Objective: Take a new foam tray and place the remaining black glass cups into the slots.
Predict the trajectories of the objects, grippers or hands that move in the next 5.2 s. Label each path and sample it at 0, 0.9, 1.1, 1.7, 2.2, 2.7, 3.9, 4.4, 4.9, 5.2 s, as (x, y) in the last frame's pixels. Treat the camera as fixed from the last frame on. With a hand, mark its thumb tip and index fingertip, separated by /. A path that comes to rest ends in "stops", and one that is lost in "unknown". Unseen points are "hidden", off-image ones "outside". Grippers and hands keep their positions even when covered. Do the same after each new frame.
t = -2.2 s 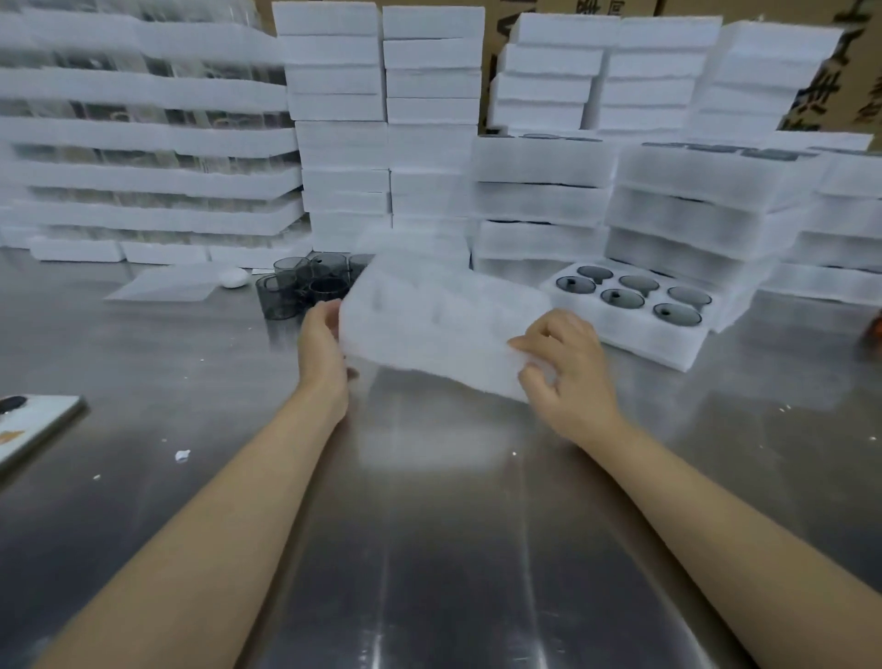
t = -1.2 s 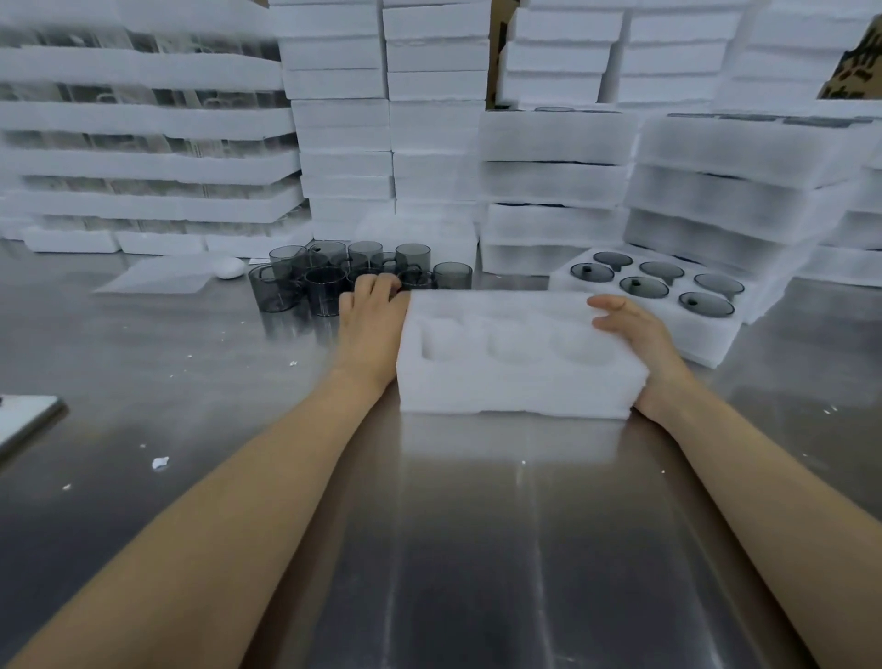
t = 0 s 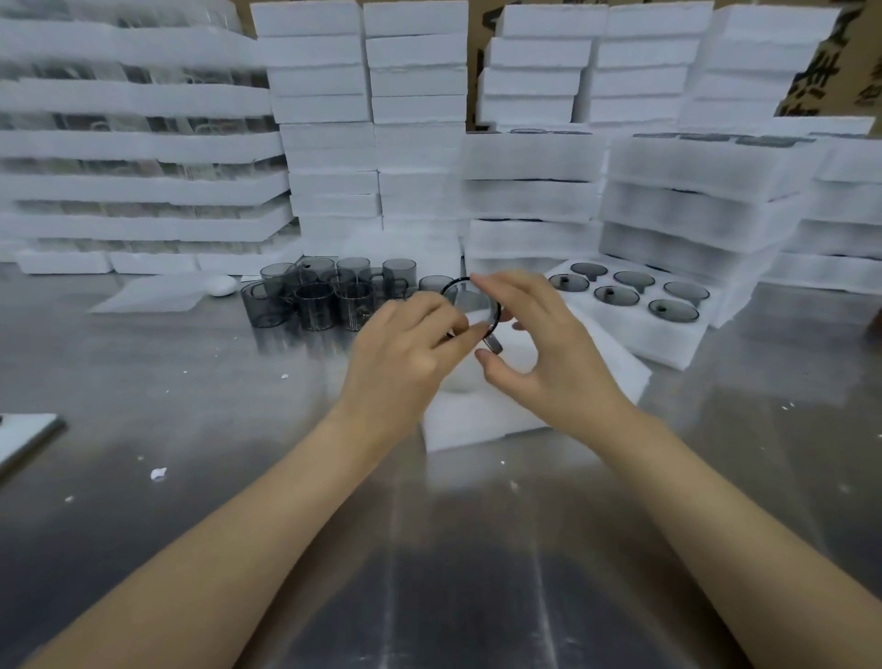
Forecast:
white foam tray: (531, 378) (531, 378) (531, 378) (531, 378) (531, 378) (531, 378) (488, 364) stops
black glass cup: (469, 312) (467, 328) (461, 338) (453, 347) (449, 347) (449, 358) (416, 359) stops
black glass cup: (356, 303) (356, 303) (356, 303) (356, 303) (356, 303) (356, 303) (347, 287) (461, 314) (473, 338) (476, 335)
left hand: (454, 305)/(473, 313) (481, 355)/(446, 290) (487, 358)/(446, 318) (443, 352)/(431, 353) (430, 336)/(435, 306) (425, 340)/(447, 331) (342, 296)/(349, 275) (446, 323)/(461, 330) (422, 326)/(420, 321) (406, 309)/(413, 299)
right hand: (480, 345)/(473, 275) (501, 347)/(478, 347) (509, 332)/(474, 334) (480, 342)/(465, 345) (475, 354)/(480, 362) (465, 361)/(456, 358) (432, 401)/(413, 367) (468, 347)/(482, 279) (454, 372)/(482, 301) (462, 359)/(484, 293)

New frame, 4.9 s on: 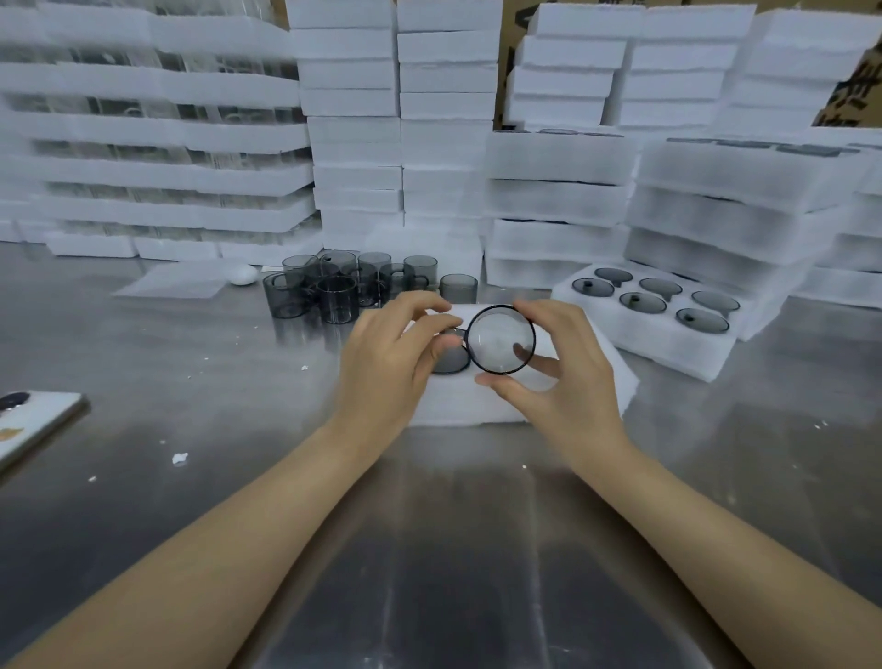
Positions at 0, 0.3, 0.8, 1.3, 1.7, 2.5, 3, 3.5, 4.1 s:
black glass cup: (500, 339) (504, 336) (528, 322) (507, 340) (496, 353) hidden hidden hidden hidden
black glass cup: (338, 299) (338, 299) (338, 299) (338, 299) (338, 299) (342, 291) (382, 285) (459, 317) (470, 315)
left hand: (449, 324)/(446, 319) (435, 306)/(441, 296) (397, 314)/(425, 296) (411, 306)/(429, 305) (386, 296)/(408, 298) (352, 310)/(352, 287) (388, 318)/(401, 304) (438, 336)/(458, 343) (464, 345)/(499, 344)
right hand: (479, 373)/(513, 302) (488, 360)/(515, 293) (539, 302)/(541, 310) (485, 350)/(513, 335) (492, 358)/(480, 325) (471, 417)/(469, 354) (491, 397)/(471, 352) (482, 379)/(465, 328) (495, 372)/(479, 342)

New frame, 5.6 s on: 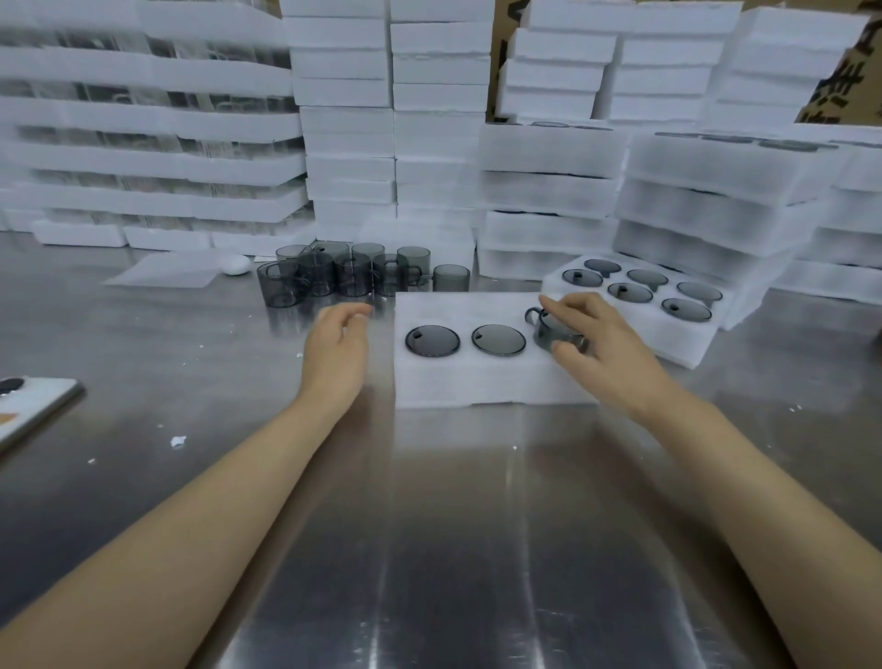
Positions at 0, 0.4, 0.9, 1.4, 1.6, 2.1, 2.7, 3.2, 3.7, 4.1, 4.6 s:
white foam tray: (500, 349) (484, 352) (438, 354) (439, 354) (445, 357) (497, 365) (508, 367) (498, 375) (491, 378) (477, 377) (476, 378)
black glass cup: (557, 328) (544, 341) (512, 360) stops
black glass cup: (278, 284) (278, 284) (278, 284) (271, 287) (304, 304) (389, 275) (411, 288) (384, 295) (405, 311) (399, 311) (397, 316)
left hand: (352, 313)/(370, 305) (309, 325)/(317, 307) (314, 301)/(287, 266) (291, 305)/(284, 290) (301, 321)/(304, 305) (394, 288)/(385, 305) (374, 315)/(396, 297) (407, 305)/(402, 290) (422, 313)/(424, 290) (402, 309)/(405, 279) (400, 313)/(415, 307)
right hand: (554, 340)/(537, 298) (519, 378)/(523, 310) (490, 379)/(476, 326) (474, 391)/(469, 332) (488, 390)/(492, 365) (557, 386)/(561, 383) (587, 374)/(572, 382) (572, 382)/(575, 380) (560, 384)/(565, 375) (547, 389)/(550, 380) (545, 389)/(551, 380)

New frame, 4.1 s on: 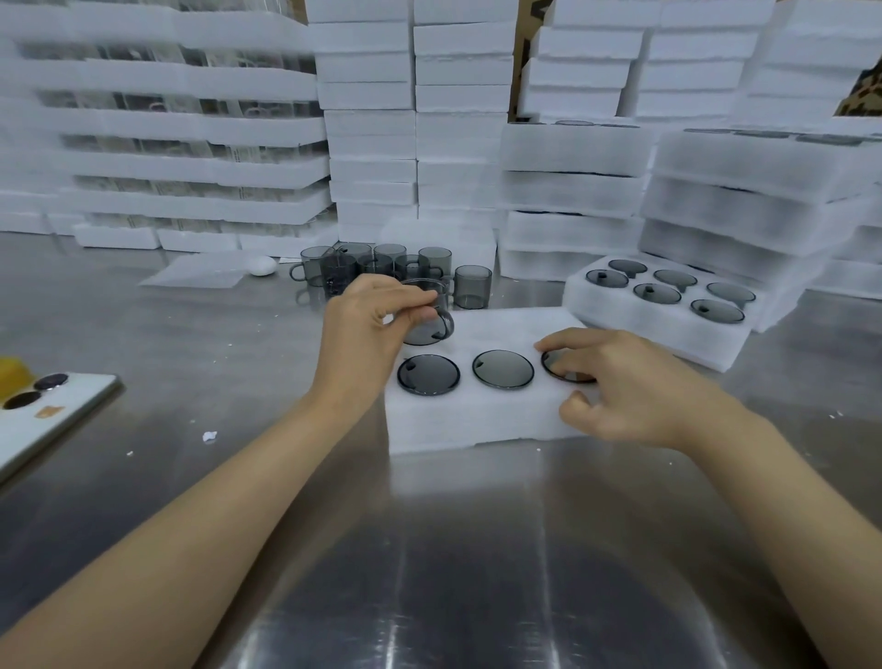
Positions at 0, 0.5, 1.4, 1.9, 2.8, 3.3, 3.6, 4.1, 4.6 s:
white foam tray: (500, 378) (500, 378) (471, 376) stops
black glass cup: (425, 310) (422, 316) (393, 327) stops
black glass cup: (473, 287) (473, 287) (473, 287) (473, 287) (564, 270) (479, 263) (450, 272) (429, 270) (419, 261)
left hand: (426, 309)/(429, 279) (424, 313)/(438, 307) (401, 329)/(416, 315) (401, 320)/(417, 291) (398, 320)/(411, 293) (395, 319)/(410, 301) (397, 319)/(411, 303) (398, 319)/(404, 272) (398, 270)/(400, 244)
right hand: (572, 390)/(574, 382) (570, 391)/(576, 382) (593, 299)/(561, 304) (538, 277)/(532, 271) (555, 287)/(587, 285) (487, 297)/(459, 236) (481, 284)/(432, 248) (428, 306)/(412, 239) (419, 297)/(407, 228)

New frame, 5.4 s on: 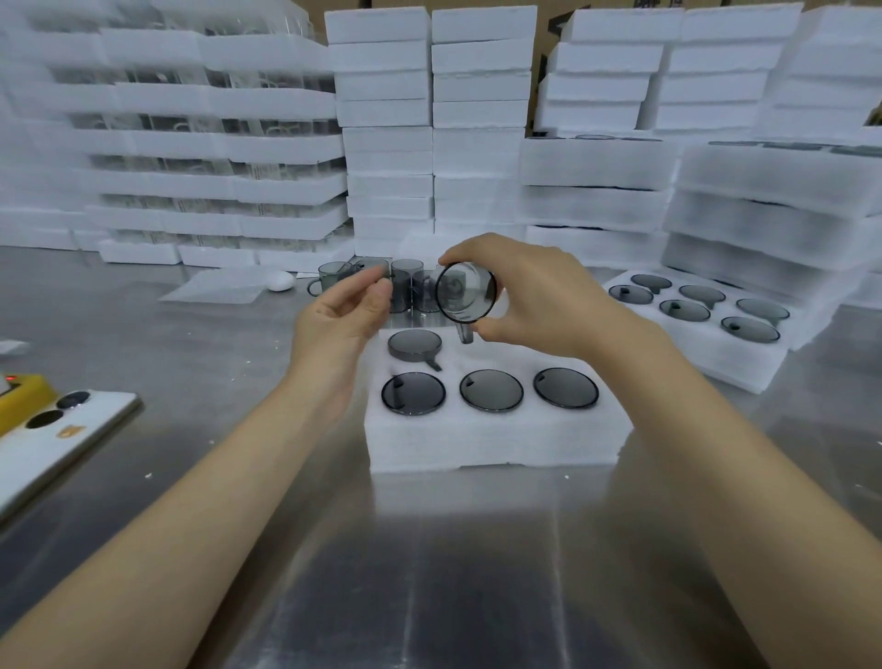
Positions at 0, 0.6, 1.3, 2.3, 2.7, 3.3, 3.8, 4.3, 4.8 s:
black glass cup: (466, 291) (475, 326) (475, 333) (480, 333) (477, 326) (485, 331) (480, 339) stops
left hand: (388, 287)/(385, 269) (346, 327)/(363, 315) (347, 326)/(370, 323) (360, 325)/(380, 327) (362, 328)/(384, 330) (366, 330)/(388, 332) (368, 331)/(389, 336) (368, 342)/(376, 333) (368, 306)/(351, 291)
right hand: (472, 324)/(442, 256) (480, 318)/(457, 281) (463, 345)/(446, 291) (474, 340)/(441, 313) (480, 347)/(443, 321) (477, 351)/(457, 304) (487, 338)/(470, 311) (484, 353)/(466, 325) (482, 329)/(472, 329)

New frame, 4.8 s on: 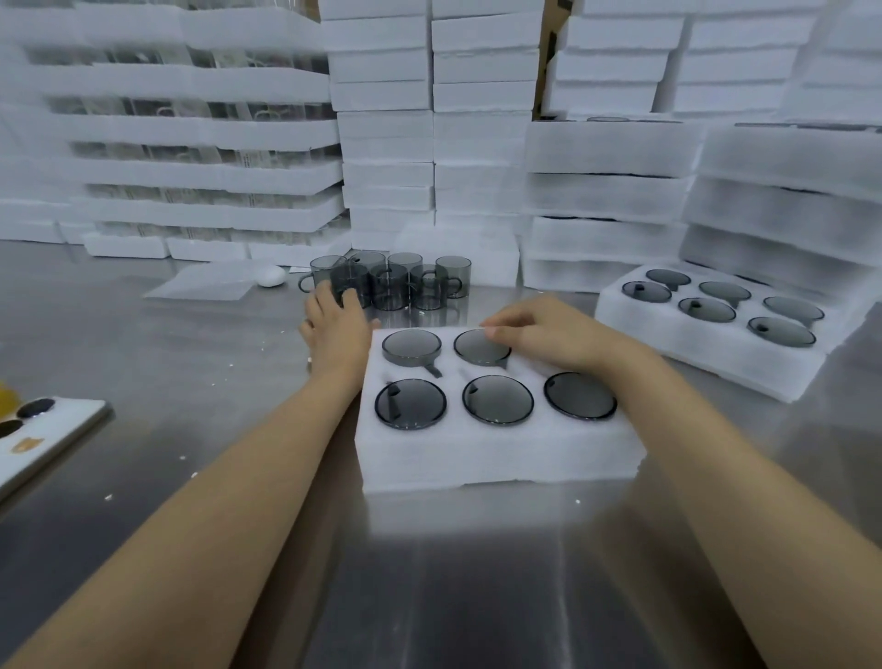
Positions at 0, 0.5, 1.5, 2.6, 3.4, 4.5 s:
black glass cup: (350, 284) (381, 284) (487, 283) (481, 308) (451, 332) (480, 295)
left hand: (360, 304)/(343, 287) (335, 295)/(323, 301) (435, 322)/(453, 299) (482, 339)/(466, 263) (453, 333)/(453, 316) (390, 285)/(414, 276)
right hand: (484, 332)/(473, 331) (492, 309)/(500, 339) (500, 313)/(507, 239) (484, 348)/(495, 267) (464, 351)/(458, 290) (480, 333)/(494, 259)

